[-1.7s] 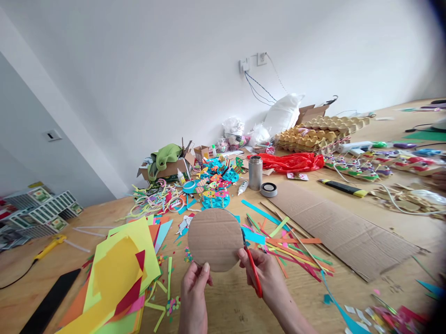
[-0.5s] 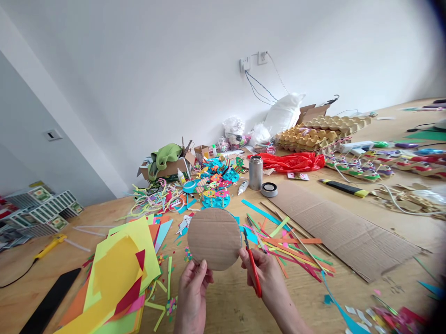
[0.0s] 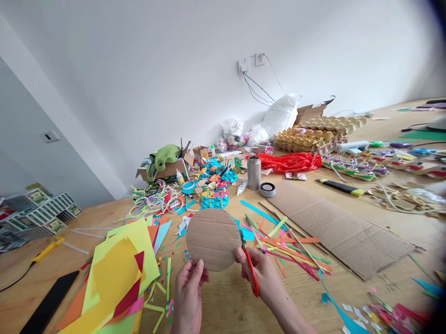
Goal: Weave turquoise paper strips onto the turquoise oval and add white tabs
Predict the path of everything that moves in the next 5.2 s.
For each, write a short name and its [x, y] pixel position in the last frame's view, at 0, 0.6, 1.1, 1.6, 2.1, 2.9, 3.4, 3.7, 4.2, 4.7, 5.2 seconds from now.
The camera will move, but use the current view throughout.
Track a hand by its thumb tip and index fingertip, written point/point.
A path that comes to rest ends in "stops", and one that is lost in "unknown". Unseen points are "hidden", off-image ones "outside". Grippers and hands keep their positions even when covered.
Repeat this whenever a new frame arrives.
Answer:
cardboard disc with woven turquoise paper: [213, 239] [216, 242] [216, 243] [216, 244] [216, 244] [195, 260] [215, 311] stops
red-handled scissors: [249, 262] [252, 260] [252, 260] [252, 260] [252, 260] [268, 250] [266, 263] [283, 305] outside outside outside
short turquoise paper strip offcut: [247, 233] [253, 234] [254, 234] [257, 235] [254, 236] [266, 235] [268, 235] [272, 265] [306, 302] [297, 266] [303, 266]
left hand: [206, 261]/[204, 264] [208, 262]/[207, 265] [208, 263]/[206, 267] [207, 262]/[204, 272] [206, 261]/[202, 269] [183, 289]/[181, 303] outside [204, 319]/[207, 305] [319, 309]/[294, 268] [310, 269]/[287, 252] [310, 272]/[291, 252]
right hand: [233, 249]/[242, 267] [236, 246]/[246, 267] [237, 247]/[248, 268] [237, 246]/[246, 268] [237, 247]/[247, 269] [252, 240]/[262, 259] [254, 256]/[275, 280] [273, 296]/[288, 305] outside outside outside

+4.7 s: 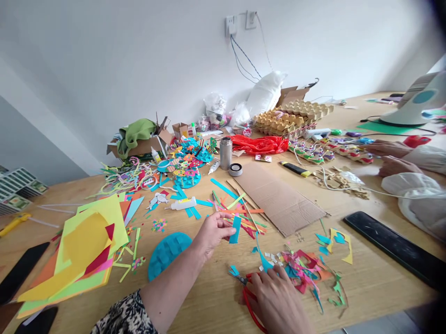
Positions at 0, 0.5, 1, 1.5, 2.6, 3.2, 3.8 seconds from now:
red-handled scissors: [249, 297] [267, 301] [267, 302] [268, 303] [268, 301] [267, 289] [264, 287]
left hand: [242, 230]/[232, 219] [244, 233]/[237, 219] [231, 227]/[230, 213] unknown
right hand: [251, 286]/[255, 293] [261, 293]/[272, 292] unknown

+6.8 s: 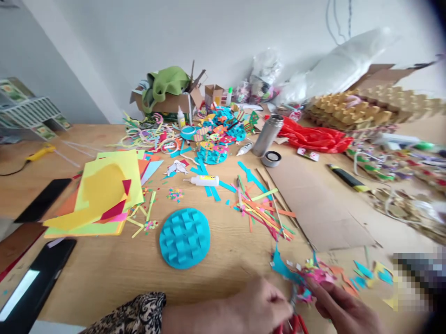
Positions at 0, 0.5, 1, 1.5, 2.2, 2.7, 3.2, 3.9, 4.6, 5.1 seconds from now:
red-handled scissors: [293, 321] [283, 317] [286, 331] [283, 309] [336, 314] [344, 322] [249, 291] [231, 288] [234, 284] [234, 284]
bunch of multicoloured paper scraps: [311, 276] [297, 272] [304, 271] [319, 276] [319, 276] [329, 287] [319, 282] stops
left hand: [288, 313]/[280, 324] [292, 297]/[287, 314] [292, 318]/[281, 328] [294, 295]/[286, 311] [275, 265]/[277, 241] [308, 298]/[319, 279] [234, 248]/[245, 243] [207, 227]/[207, 219] [217, 233]/[217, 224] [218, 240]/[221, 234]
right hand: [309, 281]/[313, 300] [290, 282]/[285, 283] [311, 277]/[303, 277] [340, 302]/[344, 313] [342, 333]/[338, 325] outside/[338, 324] [252, 297]/[248, 295] [233, 296]/[231, 289] [262, 275]/[255, 281] [299, 192]/[292, 191]

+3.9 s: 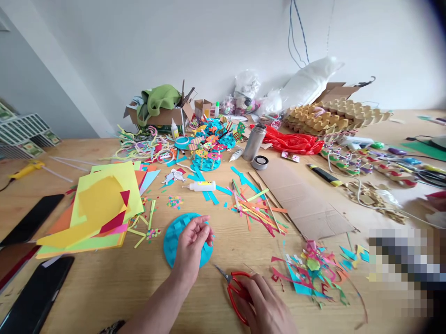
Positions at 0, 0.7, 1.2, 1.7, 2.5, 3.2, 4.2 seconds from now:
left hand: [211, 226]/[210, 220] [220, 230]/[219, 224] [222, 237]/[223, 232] [224, 238]/[227, 236] [201, 223]/[212, 221] [187, 231]/[205, 230] [181, 243]/[199, 247]
right hand: [240, 293]/[237, 286] [264, 270]/[258, 276] [287, 190]/[281, 189] [265, 185]/[267, 184] [260, 232]/[259, 246] [220, 261]/[213, 256] [205, 278]/[207, 278]

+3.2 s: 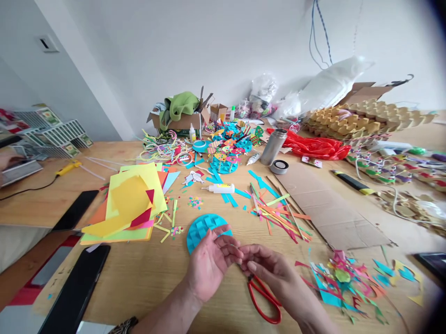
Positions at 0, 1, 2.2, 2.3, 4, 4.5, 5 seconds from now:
left hand: [214, 230]/[231, 230] [210, 241]/[227, 246] [227, 241]/[218, 260] [231, 242]/[223, 261] [434, 308]/[406, 280] unknown
right hand: [248, 261]/[239, 256] [233, 276]/[233, 277] [330, 262]/[335, 284] [330, 262]/[334, 284] unknown

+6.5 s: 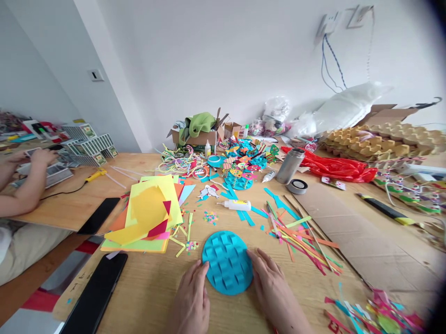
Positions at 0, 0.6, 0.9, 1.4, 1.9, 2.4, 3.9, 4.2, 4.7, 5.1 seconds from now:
cardboard disc with woven turquoise paper: [227, 263] [227, 263] [227, 263] [227, 263] [227, 263] [227, 263] [232, 260] [231, 262] [235, 263] [240, 290]
left hand: [198, 289]/[208, 264] [198, 288]/[207, 264] [197, 287]/[205, 263] [196, 286]/[205, 261] [194, 285]/[201, 259] [195, 287]/[202, 259] [208, 248]/[201, 237] [208, 248]/[202, 236] [211, 254]/[204, 237] [214, 242]/[216, 234]
right hand: [258, 270]/[246, 252] [255, 268]/[244, 249] [255, 265]/[245, 247] [255, 265]/[245, 246] [259, 259]/[248, 242] [256, 263]/[245, 246] [258, 253]/[255, 244] [257, 249]/[254, 242] [257, 245]/[255, 237] [248, 251]/[244, 241]

